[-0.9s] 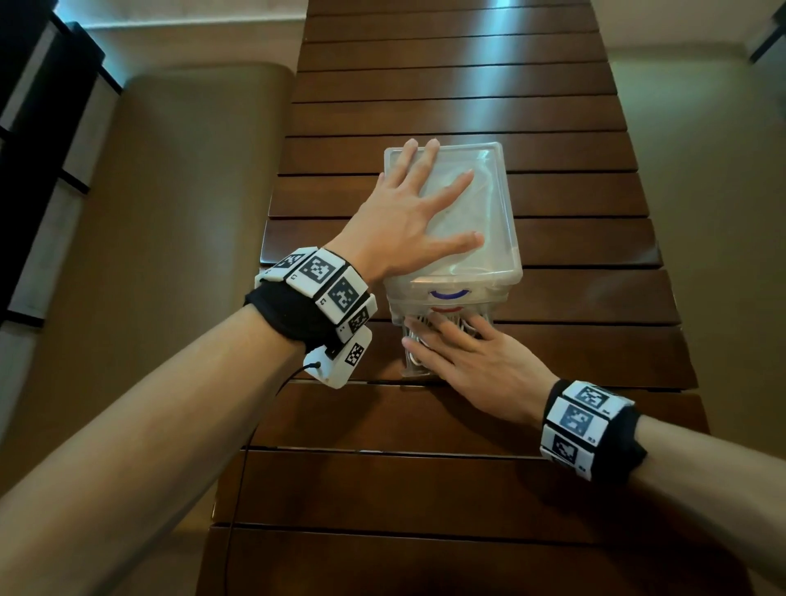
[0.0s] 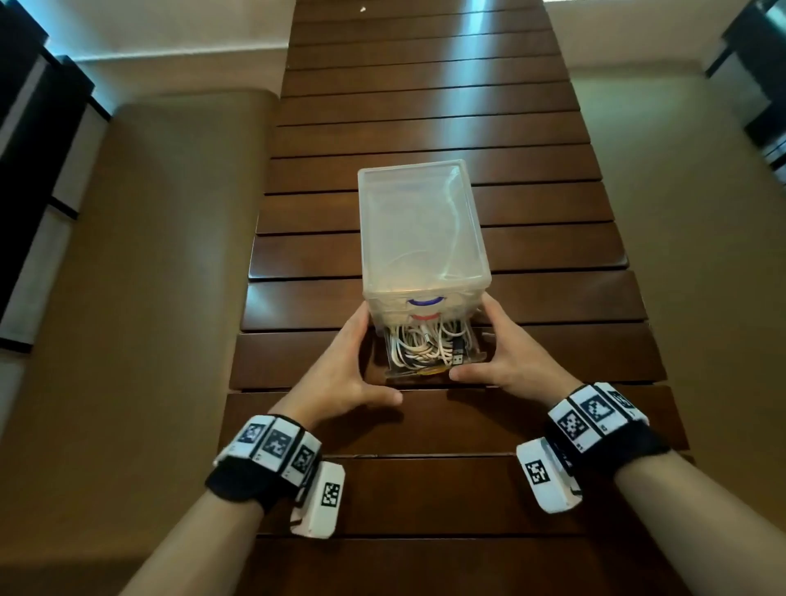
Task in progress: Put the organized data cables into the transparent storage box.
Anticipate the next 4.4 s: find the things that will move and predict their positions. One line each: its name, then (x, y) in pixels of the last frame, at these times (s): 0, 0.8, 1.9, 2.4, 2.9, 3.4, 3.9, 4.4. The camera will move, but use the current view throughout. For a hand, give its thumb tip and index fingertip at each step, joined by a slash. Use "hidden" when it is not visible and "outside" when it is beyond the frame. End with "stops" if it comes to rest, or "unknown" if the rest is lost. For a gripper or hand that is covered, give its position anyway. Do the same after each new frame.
left hand: (408, 398)/(387, 301) (399, 364)/(383, 302) (395, 339)/(386, 309) (389, 333)/(383, 310) (410, 378)/(385, 311) (407, 353)/(382, 309) (408, 342)/(382, 307) (403, 351)/(384, 315)
right hand: (448, 378)/(458, 290) (432, 350)/(466, 289) (430, 341)/(451, 302) (431, 338)/(451, 302) (439, 382)/(459, 302) (426, 355)/(457, 299) (420, 335)/(455, 291) (435, 354)/(458, 320)

